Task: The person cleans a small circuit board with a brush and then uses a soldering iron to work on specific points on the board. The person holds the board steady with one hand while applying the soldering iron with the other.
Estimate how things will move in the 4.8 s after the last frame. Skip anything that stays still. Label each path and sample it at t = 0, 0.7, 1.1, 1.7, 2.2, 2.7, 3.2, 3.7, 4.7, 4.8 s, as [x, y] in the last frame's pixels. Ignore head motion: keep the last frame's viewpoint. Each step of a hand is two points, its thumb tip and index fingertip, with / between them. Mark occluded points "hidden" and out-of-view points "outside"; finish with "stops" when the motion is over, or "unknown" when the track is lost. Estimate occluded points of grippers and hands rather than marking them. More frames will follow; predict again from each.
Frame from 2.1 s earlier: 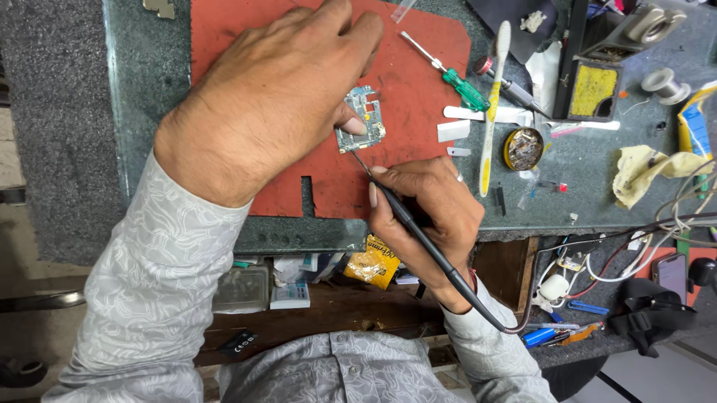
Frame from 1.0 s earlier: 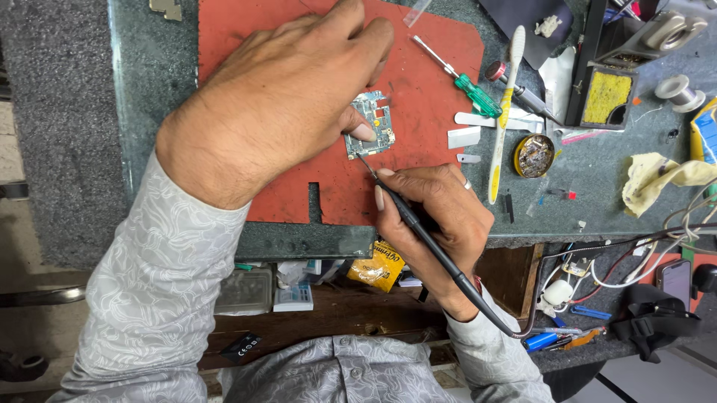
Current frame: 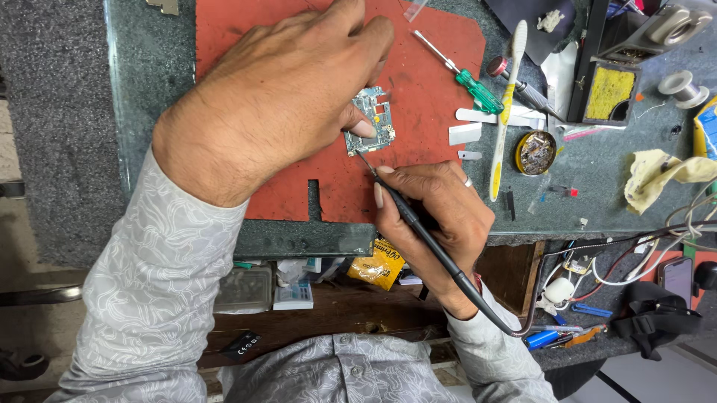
left hand: [354, 117]/[366, 49] [354, 115]/[357, 56] [353, 118]/[355, 60] [352, 117]/[357, 59] [354, 117]/[354, 61] stops
right hand: [382, 187]/[391, 173] [387, 185]/[396, 174] [387, 185]/[397, 174] [389, 186]/[399, 175] [393, 183]/[403, 174] [399, 180]/[410, 174] [402, 179]/[414, 175] stops

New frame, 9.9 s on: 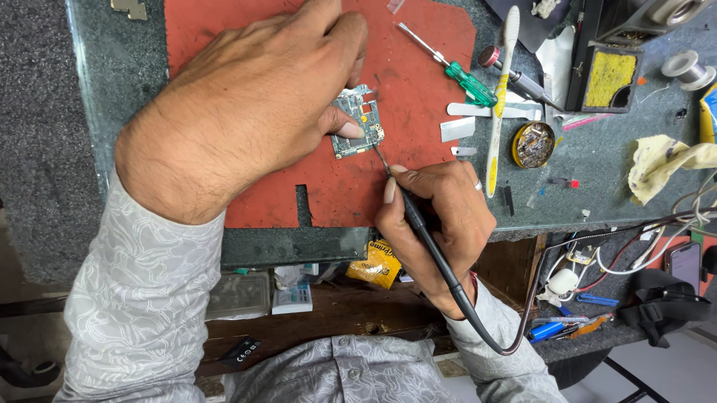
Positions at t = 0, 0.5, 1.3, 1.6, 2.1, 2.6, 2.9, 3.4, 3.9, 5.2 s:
black soldering iron: [428, 241] [428, 241] [425, 242] [430, 241] [431, 240] [431, 240] [430, 239] [430, 237] [423, 238] [476, 231]
right hand: [391, 182]/[403, 179] [391, 182]/[403, 179] [391, 183]/[401, 179] [396, 182]/[406, 178] [396, 181]/[409, 178] [396, 181]/[407, 177] [396, 180]/[408, 176] [395, 179]/[407, 174] [391, 180]/[402, 170] [420, 165]/[430, 172]

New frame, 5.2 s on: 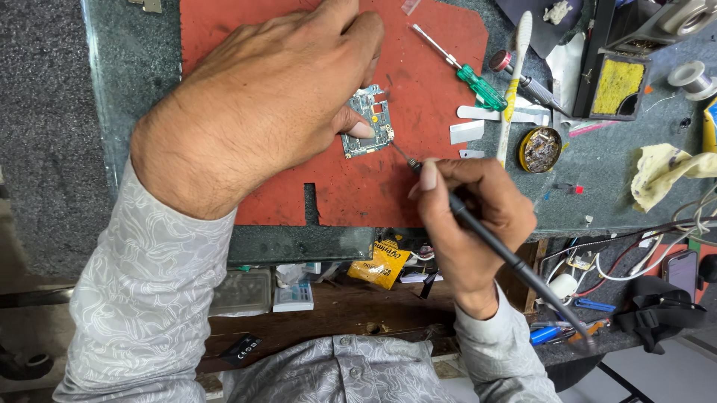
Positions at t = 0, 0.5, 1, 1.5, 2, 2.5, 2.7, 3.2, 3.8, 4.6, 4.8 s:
black soldering iron: [484, 234] [483, 228] [481, 231] [481, 231] [481, 233] [480, 232] [481, 233] [478, 233] [499, 214] stops
right hand: [430, 167]/[439, 174] [424, 158]/[432, 169] [425, 163]/[433, 171] [424, 163]/[431, 171] [425, 164]/[433, 175] [425, 166]/[433, 176] [426, 167]/[433, 178] [424, 177]/[430, 164] [427, 170]/[431, 154] stops

